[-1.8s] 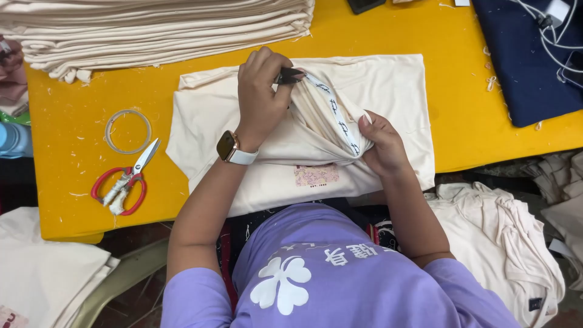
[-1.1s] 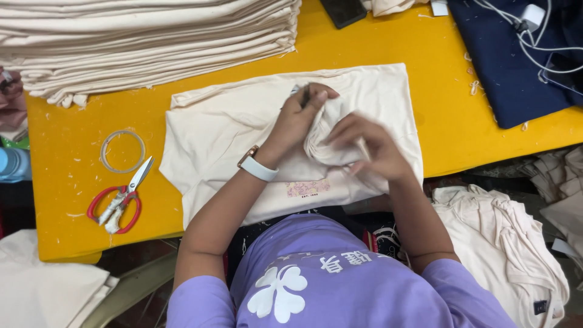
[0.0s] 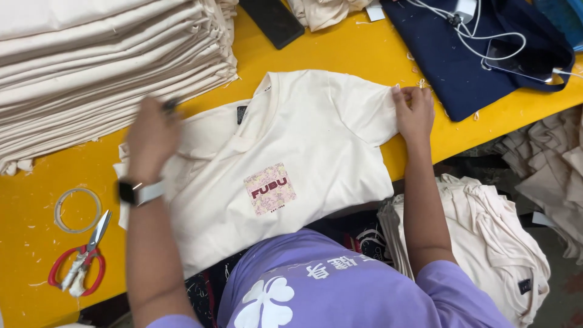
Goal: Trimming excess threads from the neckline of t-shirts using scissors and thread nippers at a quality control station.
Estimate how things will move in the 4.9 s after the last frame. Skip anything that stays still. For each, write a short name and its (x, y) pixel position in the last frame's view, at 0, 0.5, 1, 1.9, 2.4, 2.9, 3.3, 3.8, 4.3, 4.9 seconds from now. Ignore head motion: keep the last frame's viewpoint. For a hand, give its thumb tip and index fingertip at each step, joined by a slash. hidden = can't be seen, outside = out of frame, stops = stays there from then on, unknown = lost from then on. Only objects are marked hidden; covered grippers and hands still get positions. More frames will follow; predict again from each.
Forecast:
cream FUBU t-shirt: (273, 159) (261, 161) (245, 179) (244, 178) (245, 180) (245, 182) (240, 183) (242, 182) (244, 179) (244, 177)
black thread nippers: (169, 106) (96, 176) (96, 176) (96, 176) (96, 176) (96, 176) (96, 171) (188, 169) (279, 201) hidden
left hand: (179, 117)/(163, 112) (332, 149)/(308, 108) (218, 128)/(258, 120) (278, 208)/(278, 206) (277, 207)/(275, 207) (276, 207)/(273, 208) (103, 181)/(79, 186) (186, 186)/(182, 167) (276, 210)/(274, 202) (278, 197)/(278, 199)
right hand: (393, 87)/(402, 95) (366, 109)/(380, 94) (373, 156)/(355, 107) (290, 200)/(286, 196) (289, 197)/(288, 200) (291, 195)/(291, 199) (290, 199)/(288, 203) (287, 199)/(284, 204) (294, 193)/(295, 198) (291, 190)/(295, 196)

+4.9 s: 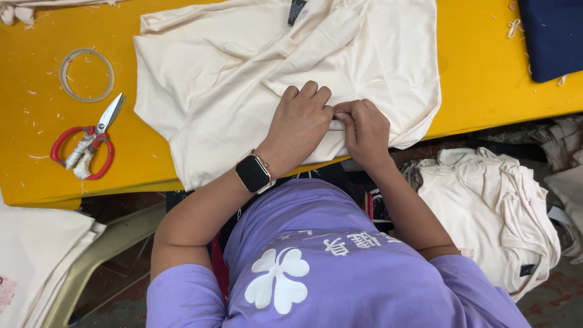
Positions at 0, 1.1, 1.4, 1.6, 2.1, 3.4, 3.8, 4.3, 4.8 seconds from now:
cream FUBU t-shirt: (288, 82) (291, 81) (280, 83) (277, 88) (279, 85) (269, 88) (270, 86) (265, 88) (264, 88)
red-handled scissors: (91, 140) (91, 140) (91, 140) (91, 140) (91, 140) (89, 150) (188, 143) (275, 133) (289, 126)
left hand: (323, 113)/(323, 115) (290, 94)/(299, 70) (283, 99)/(293, 77) (237, 86)/(238, 51) (234, 100)/(229, 59) (87, 171)/(81, 159) (209, 158)/(192, 133) (281, 158)/(275, 128) (284, 157)/(283, 124)
right hand: (339, 109)/(340, 117) (382, 126)/(394, 120) (395, 111)/(380, 95) (397, 84)/(392, 83) (409, 82)/(391, 66) (313, 86)/(338, 14) (311, 88)/(321, 62) (319, 97)/(334, 65) (318, 103)/(337, 66)

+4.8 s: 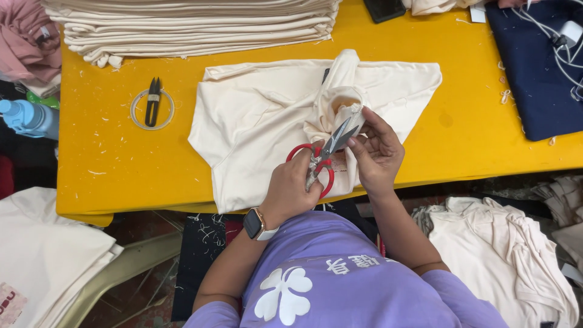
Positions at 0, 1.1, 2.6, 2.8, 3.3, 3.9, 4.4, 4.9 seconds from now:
right hand: (348, 139)/(367, 111) (344, 140)/(362, 112) (355, 130)/(385, 90) (355, 134)/(384, 94) (351, 137)/(377, 101) (353, 137)/(377, 101) (353, 140)/(380, 104) (356, 142)/(378, 112)

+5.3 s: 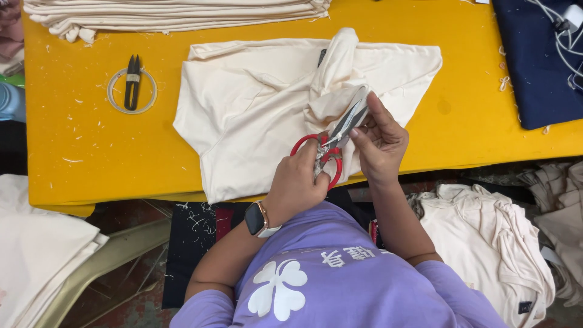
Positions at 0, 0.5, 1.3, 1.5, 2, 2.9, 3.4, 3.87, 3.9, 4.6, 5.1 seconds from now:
cream FUBU t-shirt: (297, 108) (298, 107) (296, 106) (298, 108) (333, 108) (326, 104) (337, 107) stops
red-handled scissors: (328, 147) (325, 148) (322, 141) (222, 112) (91, 133) (124, 125) stops
left hand: (318, 172)/(321, 147) (315, 175)/(318, 154) (319, 166)/(320, 136) (239, 136)/(215, 108) (146, 87)/(147, 78) (171, 76)/(167, 68) (274, 113)/(276, 68) (291, 89)/(291, 81) (289, 89)/(290, 82) (308, 164)/(324, 134) (276, 157)/(276, 151)
right hand: (349, 130)/(373, 97) (353, 128)/(371, 98) (345, 131)/(369, 91) (351, 125)/(369, 86) (519, 114)/(516, 117) (252, 90)/(250, 82) (318, 37)/(316, 11) (319, 173)/(315, 168) (320, 171)/(317, 169) (319, 163)/(321, 151) (373, 137)/(346, 126)

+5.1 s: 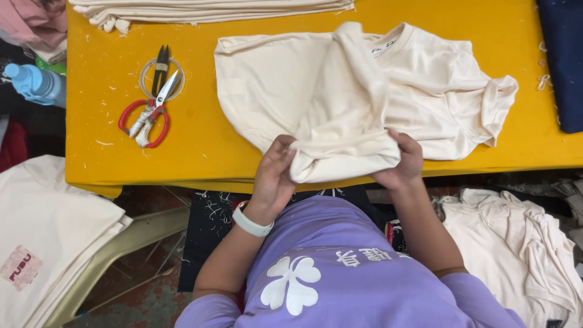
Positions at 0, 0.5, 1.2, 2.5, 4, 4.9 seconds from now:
red-handled scissors: (152, 111) (152, 111) (152, 111) (152, 111) (304, 144) (298, 134)
left hand: (292, 149)/(293, 143) (272, 131)/(280, 99) (308, 157)/(320, 132) (340, 111)/(319, 43) (308, 163)/(309, 139) (326, 141)/(313, 125)
right hand: (392, 133)/(365, 121) (421, 123)/(406, 110) (449, 120)/(418, 105) (447, 78)/(428, 97) (359, 130)/(385, 87) (349, 129)/(371, 87)

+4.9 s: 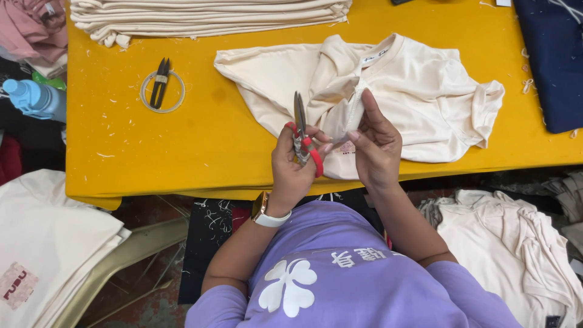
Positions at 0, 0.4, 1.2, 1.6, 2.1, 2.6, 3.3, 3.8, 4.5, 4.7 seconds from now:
red-handled scissors: (302, 139) (311, 123) (320, 159) (327, 152) (328, 152) (330, 152) (318, 155) (324, 149) (325, 154) (324, 155)
left hand: (329, 146)/(316, 131) (336, 137)/(324, 120) (317, 181)/(316, 158) (323, 173)/(321, 150) (324, 174)/(325, 153) (325, 176)/(327, 154) (311, 177)/(309, 154) (317, 171)/(317, 145) (317, 178)/(321, 152) (316, 178)/(319, 156)
right hand: (350, 133)/(370, 93) (346, 138)/(366, 97) (353, 133)/(375, 100) (352, 133)/(378, 100) (350, 132)/(378, 99) (358, 131)/(376, 106) (346, 131)/(373, 90) (344, 135)/(367, 101) stops

